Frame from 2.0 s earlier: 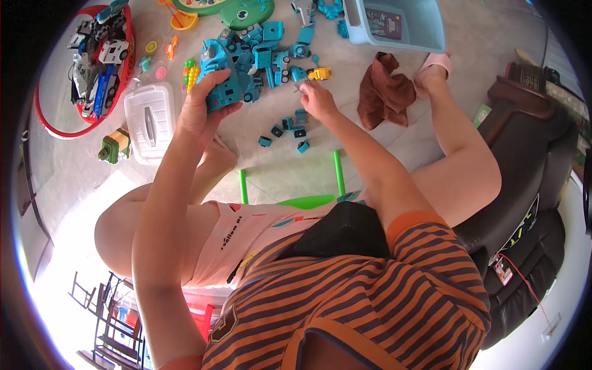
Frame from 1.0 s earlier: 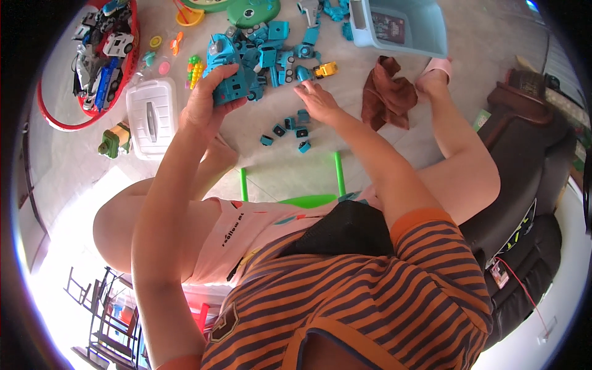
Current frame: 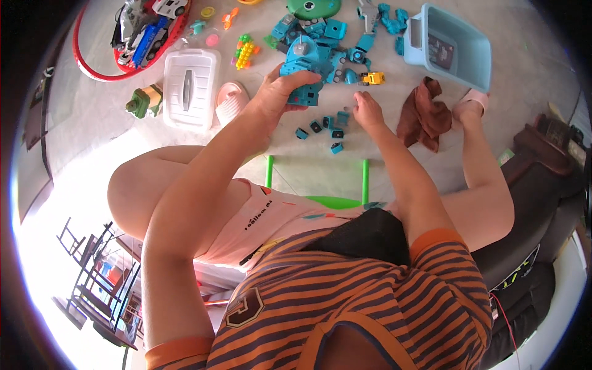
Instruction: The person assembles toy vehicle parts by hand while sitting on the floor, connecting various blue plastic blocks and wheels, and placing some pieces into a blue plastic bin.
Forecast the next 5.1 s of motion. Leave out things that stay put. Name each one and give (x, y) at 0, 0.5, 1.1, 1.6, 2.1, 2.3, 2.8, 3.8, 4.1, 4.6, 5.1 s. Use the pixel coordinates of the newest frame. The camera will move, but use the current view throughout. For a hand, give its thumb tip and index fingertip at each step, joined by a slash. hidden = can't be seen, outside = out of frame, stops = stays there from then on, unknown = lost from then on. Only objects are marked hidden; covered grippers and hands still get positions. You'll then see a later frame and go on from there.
right hand: (356, 107)/(356, 99) (344, 109)/(345, 102) (364, 101)/(362, 92) (364, 103)/(368, 98) (363, 103)/(364, 99) (366, 103)/(365, 102) (373, 98)/(376, 100) (357, 109)/(359, 98) (358, 107)/(360, 101) (360, 102)/(362, 99) (346, 101)/(351, 98)

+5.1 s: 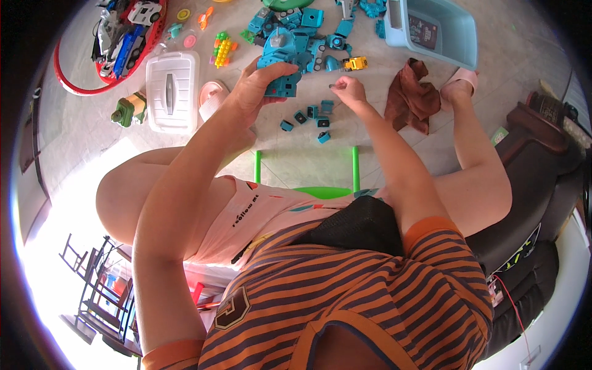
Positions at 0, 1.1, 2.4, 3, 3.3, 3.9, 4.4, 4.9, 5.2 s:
large teal robot toy body: (279, 62) (275, 60) (274, 62) (274, 64) (274, 64) (274, 63) (320, 80) (331, 70) (307, 71)
small yellow toy truck: (355, 63) (355, 63) (357, 37) (360, 26) (361, 26) (352, 21) (200, 5) (122, 11) (122, 11)
left hand: (291, 67)/(287, 62) (285, 67)/(281, 61) (284, 69)/(280, 62) (285, 68)/(281, 62) (285, 68)/(281, 62) (287, 70)/(281, 66) (329, 107)/(302, 84) (347, 93)/(314, 72) (317, 96)/(297, 82)
right hand: (330, 89)/(335, 85) (417, 22)/(399, 11) (369, 35)/(351, 31) (353, 35)/(359, 18) (353, 34)/(356, 17) (346, 25)/(354, 17) (204, 1)/outside (152, 13)/(161, 5) outside

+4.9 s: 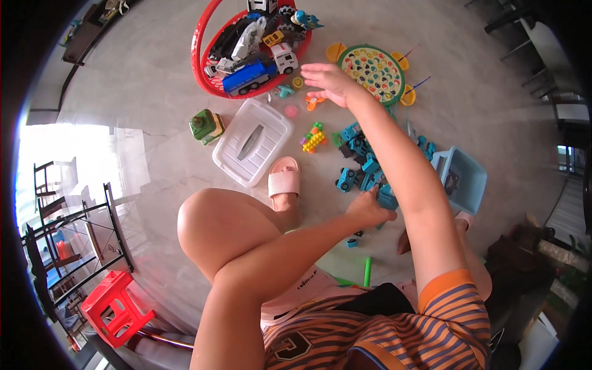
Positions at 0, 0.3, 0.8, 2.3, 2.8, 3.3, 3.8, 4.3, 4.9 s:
large teal robot toy body: (386, 196) (376, 193) (366, 221) (361, 170) (374, 167) (381, 176) (372, 156) stops
teal wheeled vehicle cab: (389, 172) (389, 172) (386, 171) (411, 174) (415, 189) (418, 202) (419, 178) stops
left hand: (393, 217)/(370, 191) (380, 215)/(362, 196) (365, 239)/(354, 214) (369, 160)/(366, 165) (373, 146)/(386, 156) (382, 146)/(398, 157) (368, 131)/(384, 140) (364, 126)/(382, 145) (364, 126)/(385, 146)
right hand: (301, 74)/(301, 68) (386, 97)/(379, 94) (376, 169)/(384, 174) (417, 165)/(404, 159) (420, 160)/(401, 157) (410, 173)/(400, 172) (427, 166)/(408, 157) (427, 165)/(410, 161) (405, 179)/(423, 154)

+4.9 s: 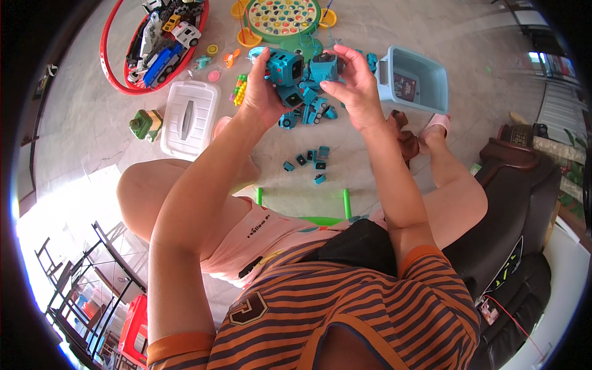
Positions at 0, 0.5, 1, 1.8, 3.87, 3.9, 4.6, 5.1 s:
large teal robot toy body: (283, 70) (282, 70) (286, 70) (286, 77) (343, 48) (341, 48) (299, 61) (298, 76)
teal wheeled vehicle cab: (324, 68) (320, 73) (314, 71) (310, 80) (352, 78) (350, 78) (319, 88) (320, 85)
left hand: (261, 50)/(297, 62) (260, 50)/(293, 61) (269, 50)/(300, 59) (285, 47)/(304, 68) (293, 67)/(302, 56) (292, 68)/(303, 58) (298, 60)/(296, 70) (293, 57)/(300, 73)
right hand: (323, 82)/(335, 51) (318, 93)/(321, 60) (314, 86)/(323, 53) (305, 94)/(316, 57) (369, 59)/(341, 56) (366, 59)/(338, 56) (325, 89)/(317, 65) (332, 77)/(316, 74)

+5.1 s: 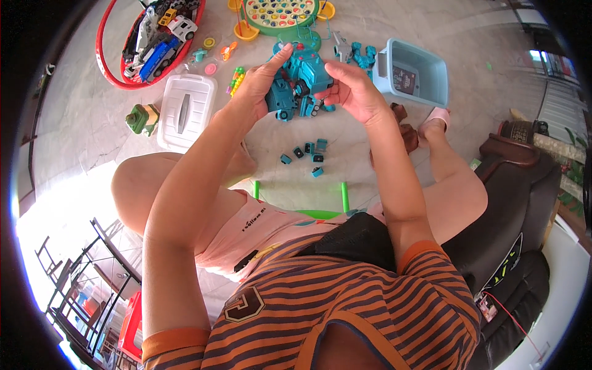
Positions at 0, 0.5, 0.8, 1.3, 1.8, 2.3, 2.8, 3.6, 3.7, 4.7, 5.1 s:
large teal robot toy body: (294, 67) (289, 59) (283, 58) (272, 58) (266, 58) (274, 65) (281, 70) (269, 67) (268, 67) (273, 67) (268, 67)
teal wheeled vehicle cab: (316, 76) (313, 76) (307, 72) (331, 82) (322, 76) (330, 79) (330, 81) (357, 124) (355, 130) (342, 139) (321, 161)
left hand: (289, 47)/(297, 64) (305, 59)/(297, 65) (298, 57)/(288, 62) (284, 48)/(277, 53) (276, 49)/(272, 53) (284, 52)/(283, 61) (292, 53)/(287, 69) (277, 51)/(272, 62) (276, 51)/(272, 62) (281, 54)/(273, 63) (278, 53)/(260, 59)
right hand: (329, 67)/(313, 65) (308, 78)/(307, 66) (299, 79)/(300, 64) (327, 81)/(319, 62) (331, 84)/(320, 54) (339, 69)/(316, 63) (337, 67)/(315, 69) (350, 129)/(359, 118) (351, 135)/(359, 123) (342, 148)/(346, 139) (326, 167)/(329, 157)

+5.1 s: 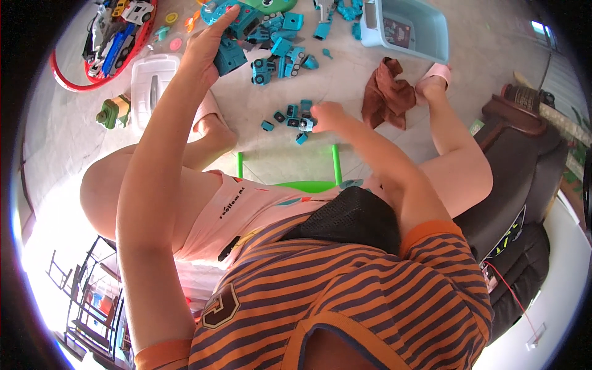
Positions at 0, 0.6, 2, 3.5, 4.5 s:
large teal robot toy body: (229, 30) (229, 30) (226, 33) (219, 84) (224, 69)
teal dome-shaped toy piece: (311, 62) (312, 67) (308, 81) hidden (316, 98)
left hand: (237, 12)/(221, 23) (233, 15)/(232, 29) (232, 10)/(235, 17) (230, 80)/(212, 88) (238, 76)/(209, 79)
right hand: (315, 129)/(317, 118) (310, 77)/(310, 63) (302, 75)/(303, 76) (311, 137)/(314, 124) (293, 66)/(311, 58)

